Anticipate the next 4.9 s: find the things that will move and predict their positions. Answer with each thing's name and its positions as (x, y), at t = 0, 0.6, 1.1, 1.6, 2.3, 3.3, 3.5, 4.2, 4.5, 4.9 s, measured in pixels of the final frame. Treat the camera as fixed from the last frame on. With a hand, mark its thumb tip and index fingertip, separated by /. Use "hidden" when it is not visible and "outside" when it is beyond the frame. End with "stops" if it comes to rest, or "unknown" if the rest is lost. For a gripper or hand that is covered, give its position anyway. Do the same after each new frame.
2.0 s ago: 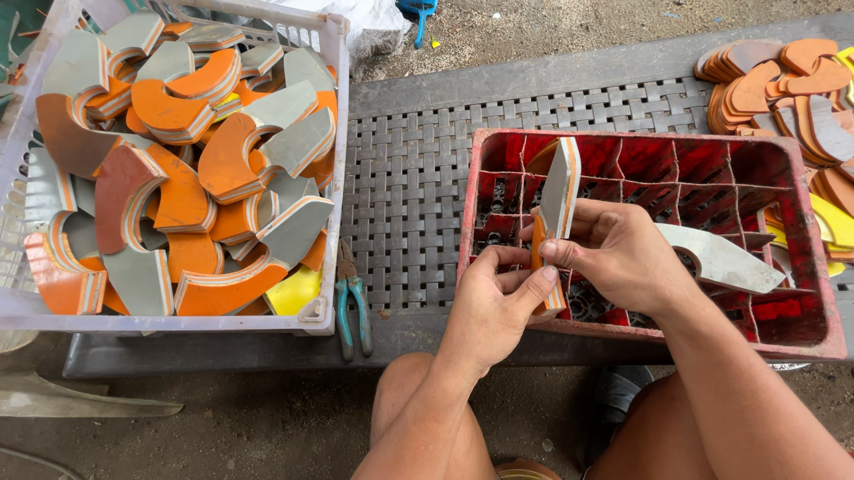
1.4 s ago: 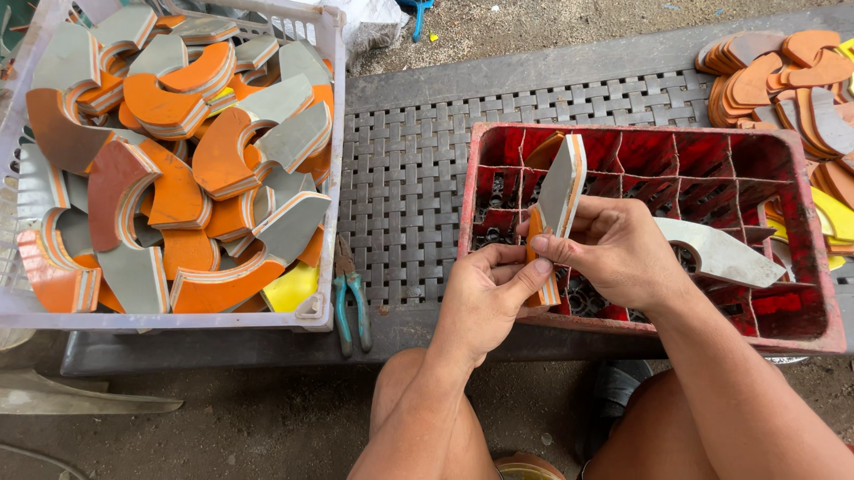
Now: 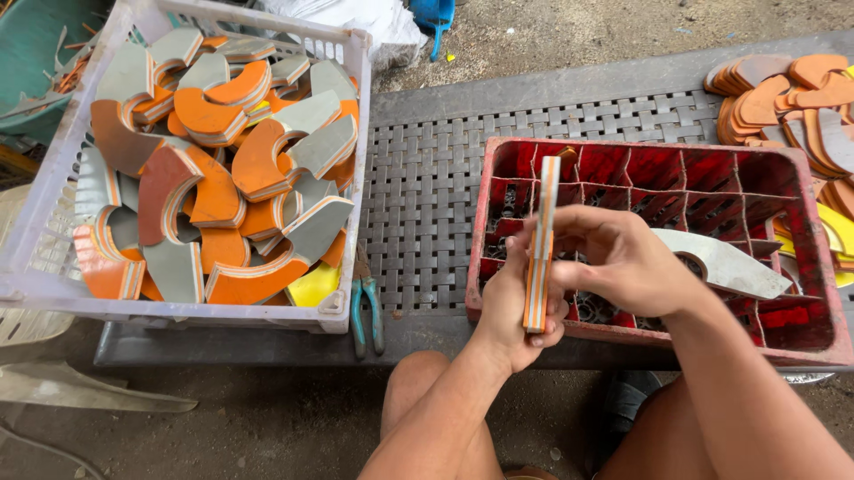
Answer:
orange and grey layered curved piece: (542, 243) (575, 270) (628, 269) (592, 237) (560, 264) (572, 279) (570, 287) (108, 37) (19, 135) (57, 183)
left hand: (506, 243)/(551, 266) (548, 267)/(567, 277) (582, 286)/(604, 302) (558, 269)/(569, 276) (496, 237)/(574, 289) (545, 264)/(575, 311) (533, 258)/(572, 305) (90, 39)/(48, 42) outside (100, 221)/(26, 220)
right hand: (558, 261)/(531, 228) (633, 215)/(551, 250) (745, 164)/(616, 209) (675, 162)/(613, 193) (628, 194)/(601, 212) (648, 197)/(551, 239) (648, 205)/(550, 246) (630, 187)/(629, 201) (622, 196)/(625, 207) (653, 175)/(655, 191)

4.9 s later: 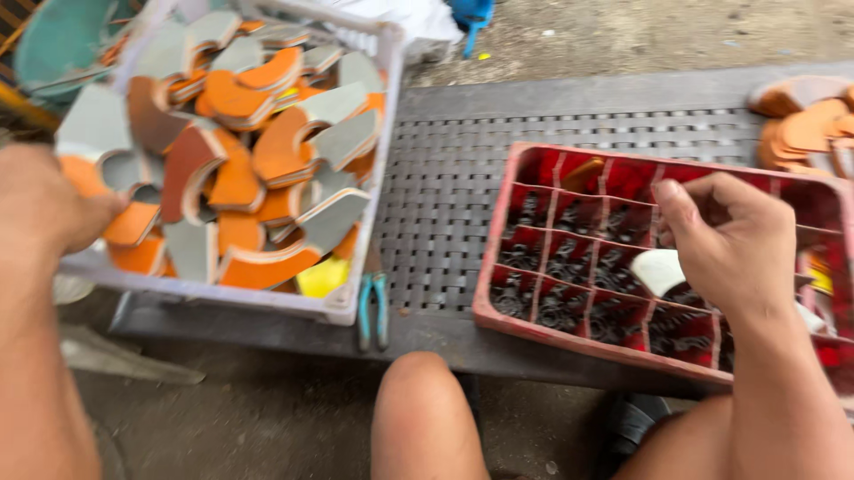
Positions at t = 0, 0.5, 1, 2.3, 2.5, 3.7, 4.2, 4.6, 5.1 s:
orange and grey layered curved piece: (88, 163) (126, 208) stops
pale grey layered curved piece: (663, 269) (663, 269) (682, 274) (507, 179) (509, 177) (545, 216) stops
brown and orange curved piece: (582, 173) (582, 173) (582, 173) (561, 177) (572, 163) (562, 261) stops
left hand: (124, 202)/(57, 197) (312, 221)/(269, 200) (647, 290)/(650, 242) (506, 192)/(507, 169) (509, 191)/(507, 167) (542, 239)/(557, 198) stops
right hand: (674, 190)/(676, 206) (755, 283)/(775, 231) (684, 313)/(677, 251) (571, 171)/(581, 167) (598, 140)/(608, 139) (566, 251)/(570, 215) (564, 251)/(565, 212) stops

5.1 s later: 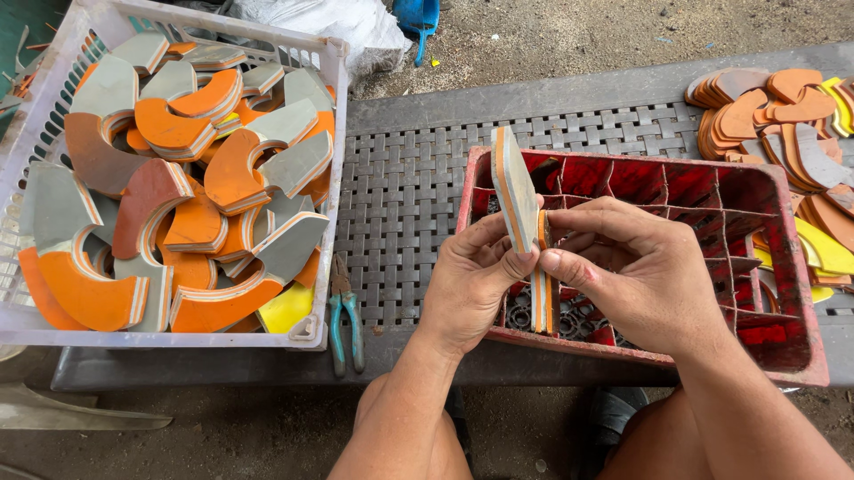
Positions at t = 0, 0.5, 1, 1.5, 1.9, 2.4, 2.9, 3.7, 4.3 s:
pale grey layered curved piece: (523, 224) (543, 205) (540, 207) (544, 211) (519, 202) (522, 201) (514, 207) (529, 222) (552, 190)
brown and orange curved piece: (548, 272) (558, 253) (553, 254) (555, 255) (540, 254) (541, 252) (541, 259) (550, 274) (559, 243)
left hand: (530, 252)/(537, 211) (553, 265)/(557, 206) (555, 266)/(551, 195) (553, 269)/(547, 200) (540, 262)/(541, 199) (542, 264)/(537, 195) (542, 271)/(542, 206) (549, 286)/(555, 237) (558, 272)/(560, 257)
right hand: (550, 259)/(548, 220) (559, 240)/(559, 207) (556, 241)/(554, 205) (553, 240)/(551, 206) (538, 329)/(533, 184) (540, 322)/(535, 186) (558, 320)/(546, 179) (558, 245)/(552, 229) (603, 186)/(567, 212)

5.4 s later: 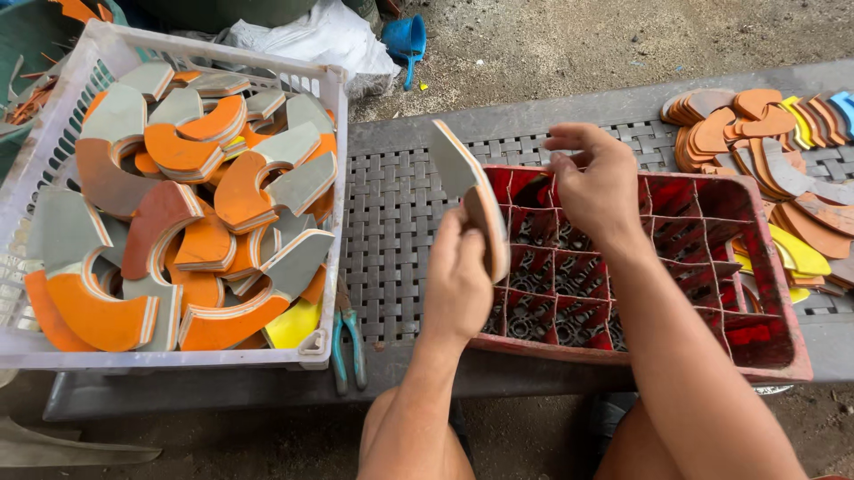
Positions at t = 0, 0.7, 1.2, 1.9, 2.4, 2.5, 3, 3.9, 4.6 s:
pale grey layered curved piece: (472, 193) (421, 188) (436, 196) (522, 211) (595, 218) (593, 227) (573, 211) (564, 216) (555, 216)
brown and orange curved piece: (491, 233) hidden hidden hidden hidden hidden (565, 270) stops
dark brown curved piece: (534, 191) (524, 194) (525, 192) (513, 259) (547, 260) (552, 249) (543, 252) stops
left hand: (473, 221)/(489, 215) (406, 215)/(437, 189) (414, 217)/(455, 196) (494, 239)/(506, 226) (531, 254)/(555, 234) (556, 264)/(555, 241) (543, 252)/(562, 248) (543, 250)/(553, 273) (543, 252)/(556, 253)
right hand: (553, 159)/(548, 144) (534, 190)/(544, 193) (539, 177)/(548, 172) (543, 214)/(562, 202) (560, 248)/(551, 216) (562, 250)/(555, 219) (561, 237)/(557, 215) (550, 240)/(550, 222) (545, 239)/(541, 222)

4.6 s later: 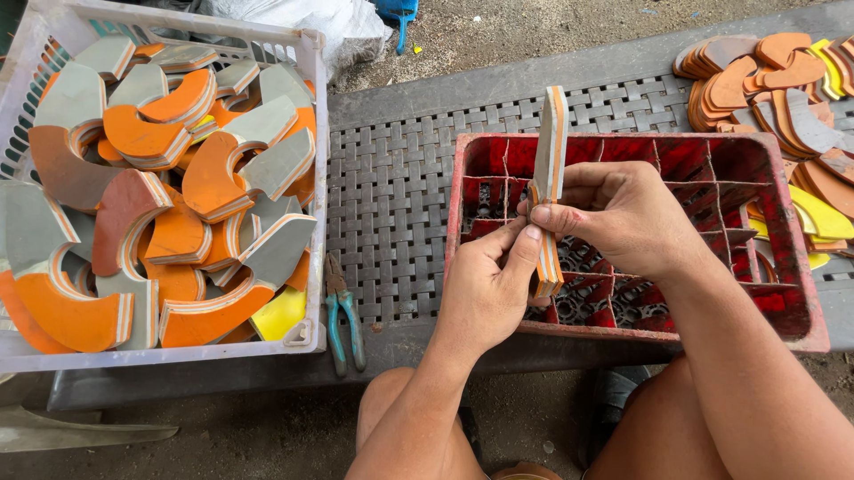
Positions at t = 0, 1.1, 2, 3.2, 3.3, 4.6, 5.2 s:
pale grey layered curved piece: (550, 187) (562, 179) (560, 188) (547, 195) (516, 185) (506, 198) (482, 207)
dark brown curved piece: (535, 233) (541, 227) (542, 233) (532, 256) (516, 248) (522, 255) (502, 261)
left hand: (536, 228)/(553, 227) (546, 243)/(550, 220) (546, 248)/(549, 228) (488, 214)/(545, 219) (465, 212)/(526, 222) (467, 208)/(533, 239) (437, 232)/(505, 232)
right hand: (539, 213)/(535, 194) (546, 212)/(542, 192) (547, 212)/(543, 195) (687, 169)/(549, 162) (589, 203)/(554, 159) (664, 197)/(599, 148) (620, 263)/(528, 237)

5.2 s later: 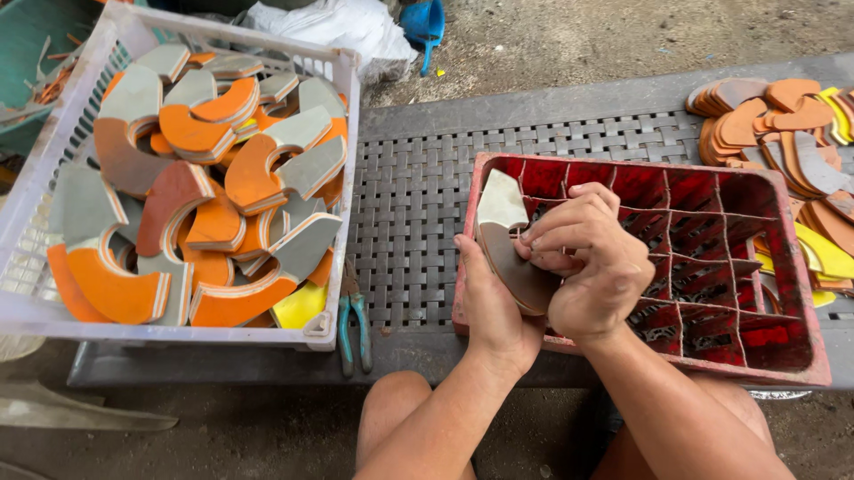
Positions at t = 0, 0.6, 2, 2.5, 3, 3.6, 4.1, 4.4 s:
pale grey layered curved piece: (499, 220) (490, 207) (454, 200) (447, 205) (447, 203) (443, 195) stops
dark brown curved piece: (515, 271) (511, 261) (509, 228) (494, 249) (491, 246) (482, 245) stops
left hand: (454, 240)/(519, 245) (453, 245)/(516, 230) (496, 251)/(515, 195) (483, 264)/(514, 228) (485, 265)/(516, 227) (451, 244)/(489, 227) stops
right hand: (626, 275)/(542, 249) (547, 245)/(535, 223) (531, 257)/(517, 201) (512, 297)/(510, 230) (508, 295)/(507, 235) (526, 295)/(515, 253) (524, 292)/(512, 254) (514, 296)/(507, 256)

